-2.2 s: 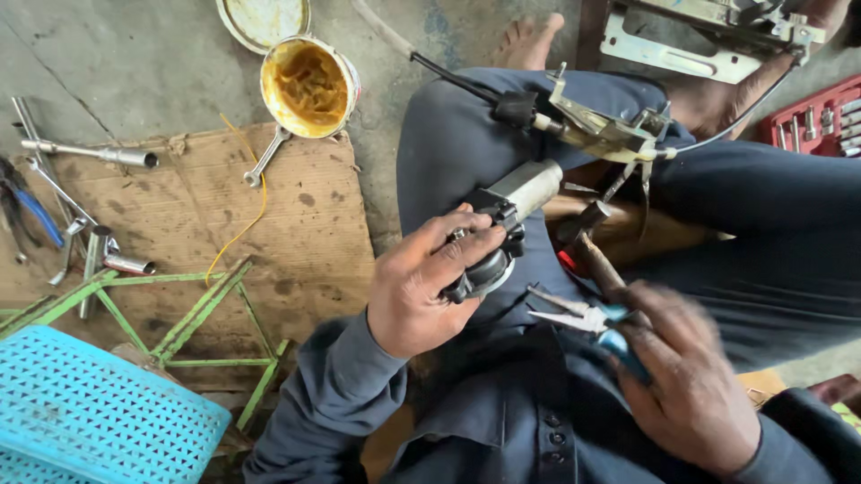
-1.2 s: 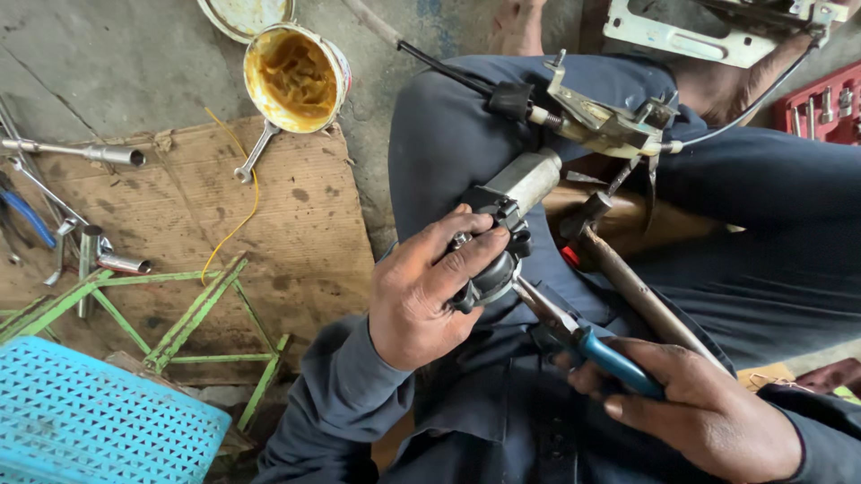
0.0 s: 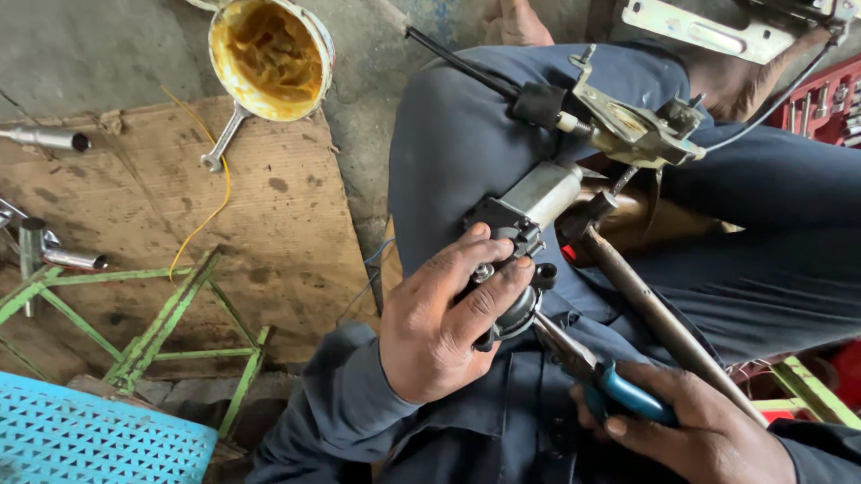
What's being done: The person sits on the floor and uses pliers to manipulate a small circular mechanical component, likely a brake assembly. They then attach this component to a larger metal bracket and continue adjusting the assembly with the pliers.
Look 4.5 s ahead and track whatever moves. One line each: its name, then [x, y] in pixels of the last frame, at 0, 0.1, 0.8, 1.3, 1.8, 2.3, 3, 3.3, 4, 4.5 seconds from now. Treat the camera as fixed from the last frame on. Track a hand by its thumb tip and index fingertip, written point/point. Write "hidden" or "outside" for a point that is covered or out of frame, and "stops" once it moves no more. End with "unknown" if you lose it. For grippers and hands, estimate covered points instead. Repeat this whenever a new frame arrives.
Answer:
black and silver window motor: [515, 237] [515, 235] [508, 236] [511, 232] [496, 286] [524, 239] [517, 233] [509, 231] stops
blue-handled needle-nose pliers: [601, 374] [601, 377] [604, 400] [604, 377] [747, 340] [639, 339] [596, 321] [597, 321] [596, 330] [596, 336]
left hand: [495, 325]/[528, 263] [496, 331]/[528, 263] [493, 302]/[528, 265] [510, 294]/[535, 266] [496, 312]/[414, 281] [528, 261]/[544, 231] [538, 254]/[524, 220] [540, 272]/[524, 234] stops
right hand: [613, 430]/[592, 404] [607, 440]/[587, 401] [596, 444]/[585, 417] [628, 442]/[599, 401] [714, 397]/[670, 338] [642, 396]/[641, 339] [603, 382]/[577, 347] [609, 377]/[584, 316] [610, 380]/[585, 353] [610, 376]/[595, 349]

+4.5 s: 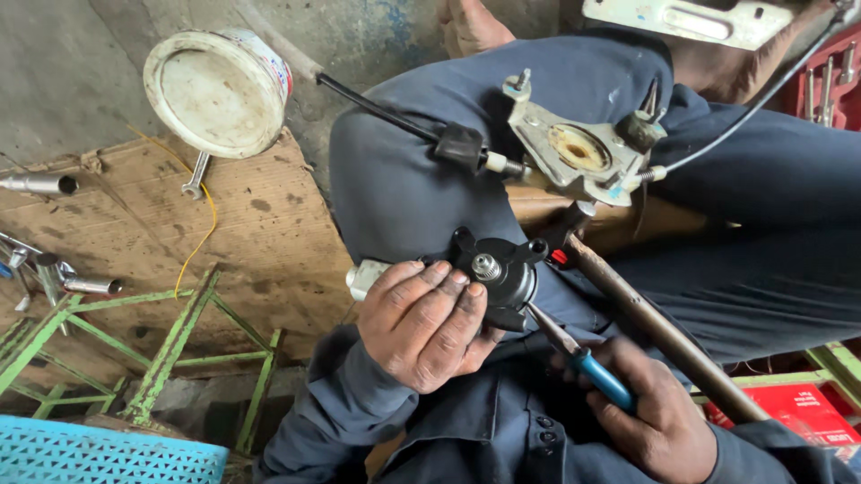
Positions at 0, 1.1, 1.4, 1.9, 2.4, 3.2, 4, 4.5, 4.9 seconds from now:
black and silver window motor: [464, 276] [454, 268] [457, 273] [444, 310] [414, 349] [401, 334] [433, 315] [434, 316] [427, 327]
blue-handled needle-nose pliers: [583, 359] [566, 347] [578, 346] [626, 345] [606, 379] [601, 346] [558, 368] stops
left hand: [497, 317]/[479, 283] [491, 313]/[478, 279] [496, 311]/[482, 278] [433, 314]/[398, 293] [423, 375]/[377, 342] [382, 353]/[355, 322] [420, 331]/[417, 309] [416, 335]/[417, 308] [461, 341]/[406, 308]
right hand: [596, 401]/[582, 373] [559, 372]/[550, 360] [569, 377]/[560, 355] [619, 412]/[594, 352] [603, 416]/[602, 385] [602, 393]/[585, 366] [574, 407]/[556, 378] [573, 412]/[553, 384] [586, 411]/[562, 386]

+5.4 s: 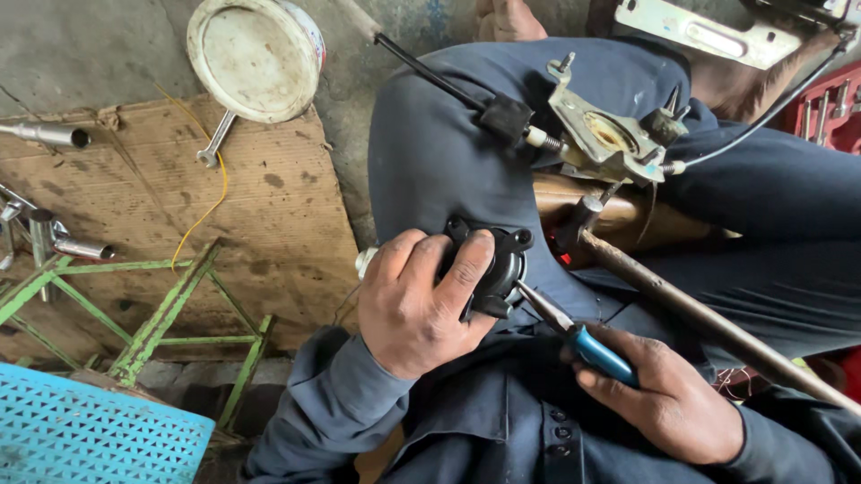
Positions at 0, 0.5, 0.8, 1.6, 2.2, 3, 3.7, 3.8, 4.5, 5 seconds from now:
black and silver window motor: [464, 269] [464, 260] [462, 253] [474, 266] [496, 275] [507, 272] [705, 356] [678, 320] [698, 283] [760, 288]
blue-handled needle-nose pliers: [576, 336] [578, 351] [574, 348] [682, 284] outside outside stops
metal window regulator bracket with cables and rail: [605, 133] [605, 133] [605, 133] [605, 133] [605, 133] [605, 133] [605, 133] [605, 133] [597, 162] [610, 180]
left hand: [488, 292]/[489, 231] [486, 285]/[487, 225] [485, 287]/[488, 213] [476, 283]/[484, 214] [500, 284]/[497, 234] [529, 282]/[505, 233] [684, 403]/[665, 295] [620, 314]/[616, 231] [559, 200]/[568, 165] [539, 167]/[576, 137]
right hand: [584, 383]/[574, 353] [580, 394]/[566, 371] [562, 391]/[560, 358] [707, 345]/[701, 312] [835, 150]/[839, 138] [802, 178]/[853, 139] [656, 410]/[671, 311] [654, 385]/[672, 299] [655, 339]/[688, 276] [735, 342]/[786, 259]

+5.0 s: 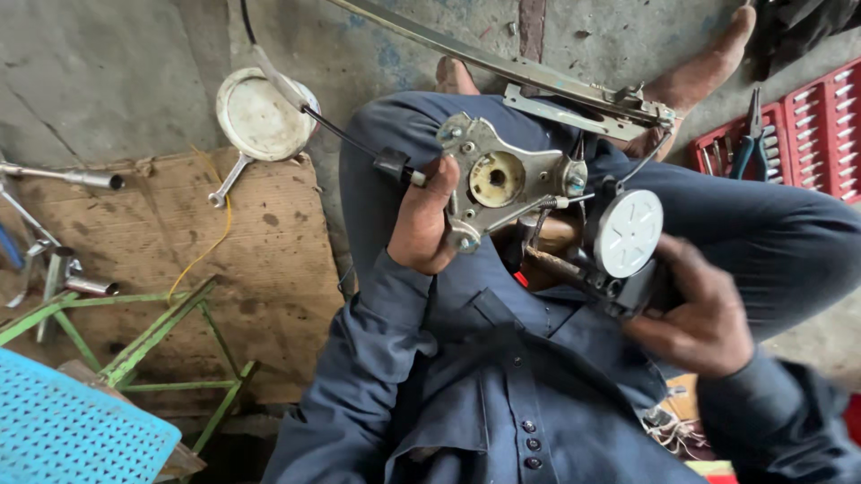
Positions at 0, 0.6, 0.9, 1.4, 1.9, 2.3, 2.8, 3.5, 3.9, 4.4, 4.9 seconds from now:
black and silver window motor: [626, 262] [550, 174] [541, 173] [547, 151] [547, 143] [544, 124] [528, 121] [535, 129] [537, 135] [512, 143] [497, 143]
metal window regulator bracket with cables and rail: [500, 177] [493, 189] [496, 194] [509, 189] [514, 193] [511, 192] [501, 189] [500, 192] [494, 193] [485, 208] [483, 202]
left hand: [441, 161]/[475, 149] [460, 160]/[487, 150] [461, 165]/[495, 151] [482, 171]/[507, 158] [480, 175]/[501, 156] [476, 168]/[498, 157] [458, 160]/[490, 160] [471, 167]/[490, 168] [499, 201]/[510, 172] [500, 215]/[501, 188] [503, 218]/[502, 185]
right hand: [618, 313]/[635, 235] [620, 146]/[534, 131] [579, 159]/[519, 147] [576, 149]/[544, 136] [554, 122]/[517, 86] [541, 105]/[518, 61] [528, 141]/[529, 19] [528, 154]/[543, 26] [533, 165]/[557, 25] [502, 166]/[524, 51] [490, 122]/[489, 68]

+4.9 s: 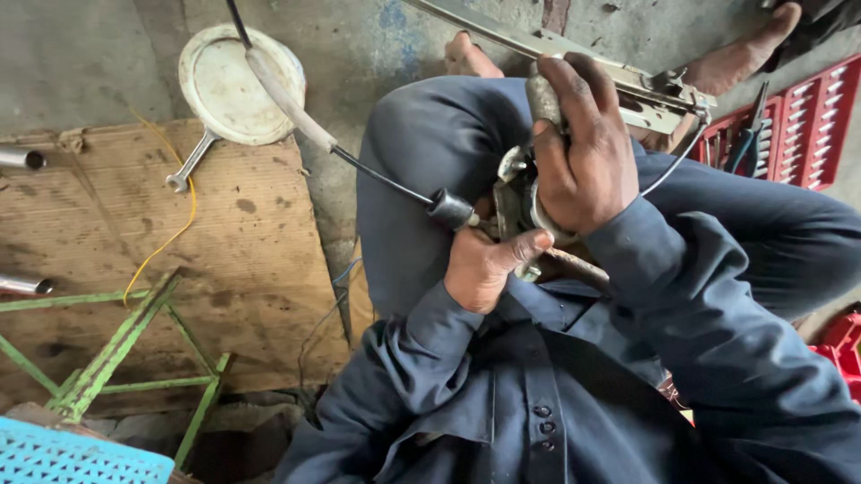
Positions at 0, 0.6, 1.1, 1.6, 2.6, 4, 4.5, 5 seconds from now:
black and silver window motor: [552, 155] [542, 156] [595, 164] [588, 171] [604, 157] [537, 147] [547, 149] [550, 152]
metal window regulator bracket with cables and rail: [514, 208] [506, 206] [526, 212] [528, 221] [525, 211] [509, 205] [511, 208] [505, 197]
left hand: [545, 234]/[536, 191] [526, 242]/[529, 207] [545, 234]/[543, 188] [546, 241]/[545, 193] [558, 228]/[545, 189] [428, 199]/[508, 161] [479, 236]/[520, 189] [545, 233]/[528, 164]
right hand: [545, 128]/[551, 62] [540, 130]/[547, 68] [591, 187]/[663, 49] [583, 238]/[581, 182] [556, 282]/[553, 160] [497, 145]/[501, 121] [528, 167]/[523, 132] [536, 146]/[528, 104]

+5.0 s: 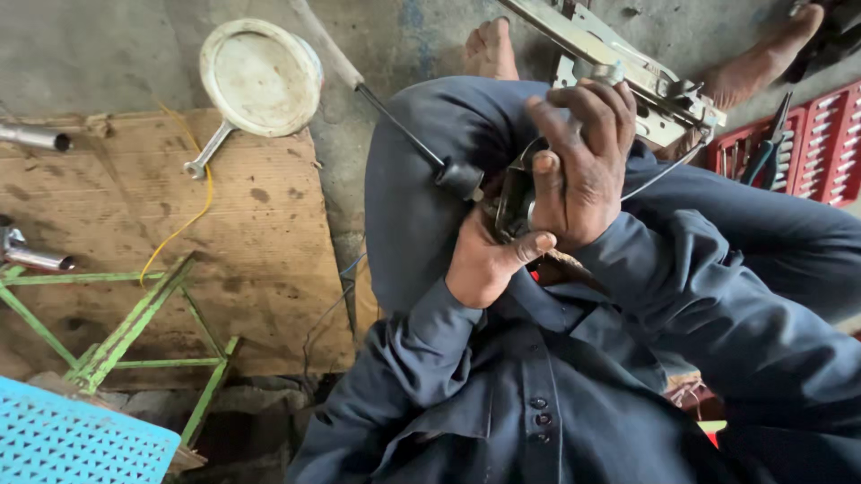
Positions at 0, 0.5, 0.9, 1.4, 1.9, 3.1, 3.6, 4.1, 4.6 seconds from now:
black and silver window motor: [558, 159] [577, 155] [574, 148] [655, 20] [837, 75] [391, 260] [389, 237] [406, 237] [410, 226]
metal window regulator bracket with cables and rail: [511, 202] [516, 198] [527, 193] [707, 15] [718, 130] [465, 242] [464, 219] [470, 218] [477, 218]
left hand: [550, 238]/[537, 169] [538, 219]/[537, 187] [522, 234]/[531, 185] [495, 145]/[500, 89] [571, 48]/[617, 32] [272, 234]/[221, 212] [467, 193]/[409, 155] [459, 190]/[407, 147] [466, 181]/[405, 121]
right hand: [543, 152]/[537, 111] [566, 241]/[564, 186] [552, 221]/[568, 168] [685, 85]/outside [777, 200]/[808, 116] [469, 261]/[458, 220] [463, 247]/[453, 198] [455, 253]/[447, 221] [622, 28]/[628, 6]

